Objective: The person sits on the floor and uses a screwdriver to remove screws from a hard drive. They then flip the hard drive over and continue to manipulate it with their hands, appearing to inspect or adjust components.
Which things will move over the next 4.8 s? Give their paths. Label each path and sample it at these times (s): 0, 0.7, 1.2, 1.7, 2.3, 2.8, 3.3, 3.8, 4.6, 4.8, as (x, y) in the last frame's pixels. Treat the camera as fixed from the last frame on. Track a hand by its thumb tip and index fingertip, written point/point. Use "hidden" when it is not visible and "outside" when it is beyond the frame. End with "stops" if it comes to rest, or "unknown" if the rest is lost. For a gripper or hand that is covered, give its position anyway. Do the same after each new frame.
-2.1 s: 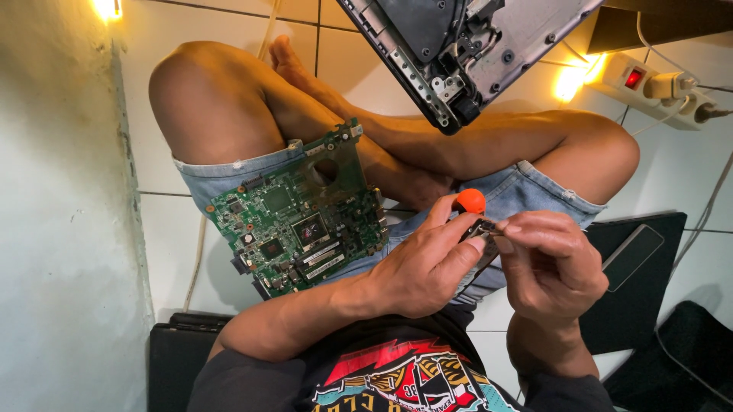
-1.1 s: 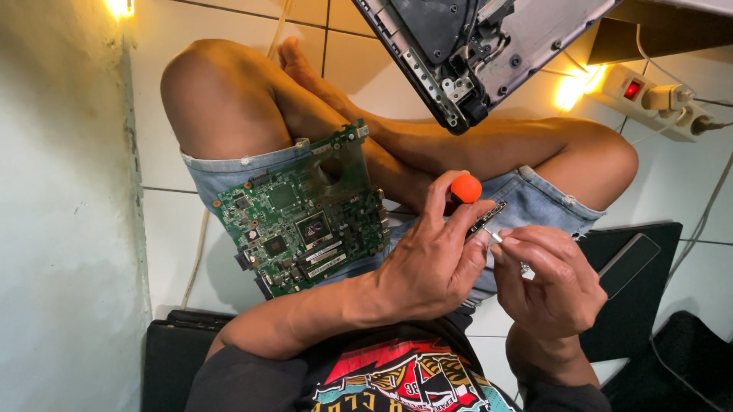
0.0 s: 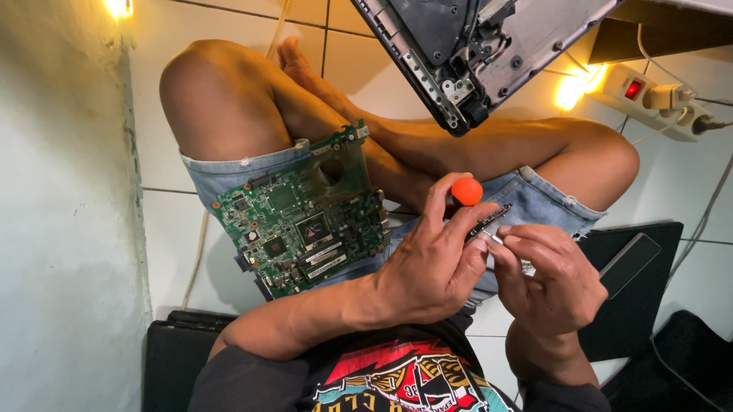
laptop hard drive: (486, 225) (424, 234) (407, 228) (402, 205) (450, 225) (415, 243) (391, 235) stops
orange and black screwdriver: (464, 193) (407, 181) (386, 177) (393, 146) (451, 173) (417, 188) (397, 183) (398, 181) stops
small metal screwdriver bit: (494, 238) (640, 239) hidden hidden hidden hidden hidden hidden hidden hidden
left hand: (481, 247)/(494, 206) (413, 227)/(433, 196) (392, 221)/(410, 189) (391, 191)/(400, 145) (449, 212)/(447, 163) (412, 243)/(403, 171) (384, 233)/(383, 172) (388, 238)/(384, 160) (397, 234)/(394, 162) (392, 237)/(386, 161)
right hand: (493, 249)/(510, 247) (667, 236)/(658, 247) (591, 216)/(599, 220) (440, 235)/(449, 236) (385, 180)/(382, 179) (370, 173)/(371, 168) (373, 177)/(358, 171) (392, 164)/(383, 158) (376, 169)/(375, 165) (395, 150)/(389, 152)

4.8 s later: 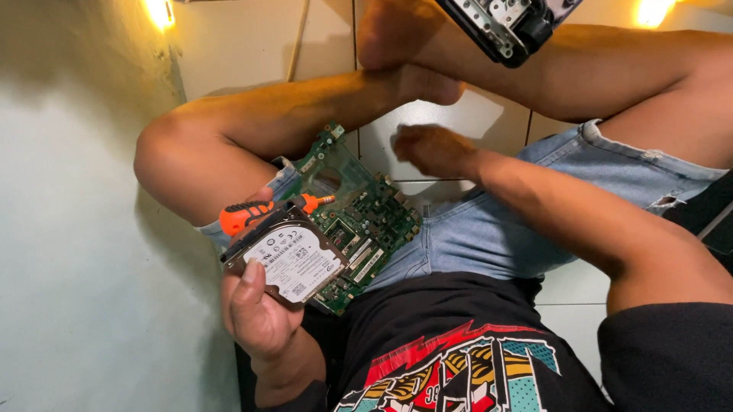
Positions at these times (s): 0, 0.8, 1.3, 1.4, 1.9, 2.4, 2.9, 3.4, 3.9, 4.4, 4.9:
laptop hard drive: (289, 257) (288, 255) (286, 256) (285, 256) (290, 258) (277, 258) (308, 250) (316, 227) (272, 208) (216, 151) outside
orange and black screwdriver: (266, 213) (263, 212) (260, 212) (258, 212) (264, 213) (252, 213) (285, 202) (286, 178) (213, 159) (125, 69) outside
left hand: (254, 267)/(257, 202) (251, 267)/(256, 205) (252, 265)/(263, 209) (251, 266)/(265, 215) (256, 267)/(269, 221) (245, 269)/(255, 215) (274, 258)/(290, 210) (283, 232)/(296, 169) (233, 202)/(248, 150) (176, 139)/(225, 62) outside
right hand: (410, 153)/(405, 158) (404, 151)/(417, 142) (416, 145)/(410, 139) (412, 145)/(405, 140) (405, 142)/(402, 146) (422, 144)/(414, 134) (412, 142)/(410, 144) (426, 126)/(432, 142) (434, 160)/(438, 174) (459, 147)/(456, 156) outside

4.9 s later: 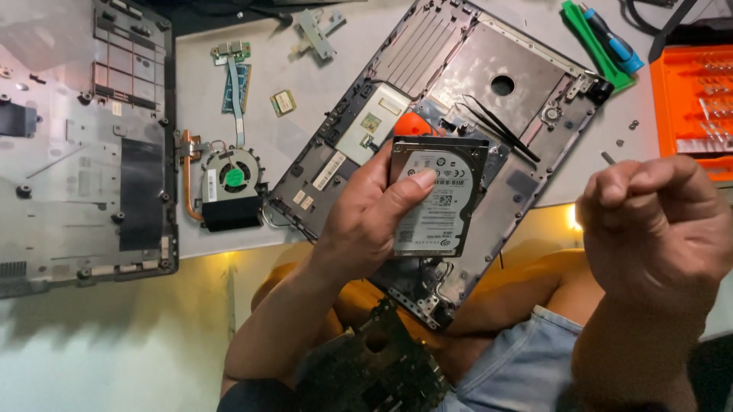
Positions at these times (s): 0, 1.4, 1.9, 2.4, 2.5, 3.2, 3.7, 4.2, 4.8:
laptop hard drive: (436, 196) (503, 239) (498, 258) (499, 264) (499, 264) (502, 269) (499, 256) (500, 253) (502, 248)
orange and black screwdriver: (417, 129) (470, 109) stops
small metal screwdriver bit: hidden hidden (510, 202) (514, 214) (514, 214) (512, 214) (616, 170) (578, 180) (534, 191)
left hand: (425, 177)/(439, 174) (503, 218)/(517, 215) (497, 238)/(512, 228) (492, 245)/(525, 218) (490, 245)/(525, 217) (493, 249)/(525, 232) (486, 239)/(519, 202) (490, 233)/(509, 189) (491, 228)/(509, 187)
right hand: (633, 197)/(636, 188) (581, 199)/(585, 193) (524, 211)/(518, 202) (533, 222)/(518, 214) (534, 218)/(517, 214) (530, 224)/(514, 215) (632, 181)/(638, 155) (580, 197)/(587, 184) (538, 195)/(554, 166)

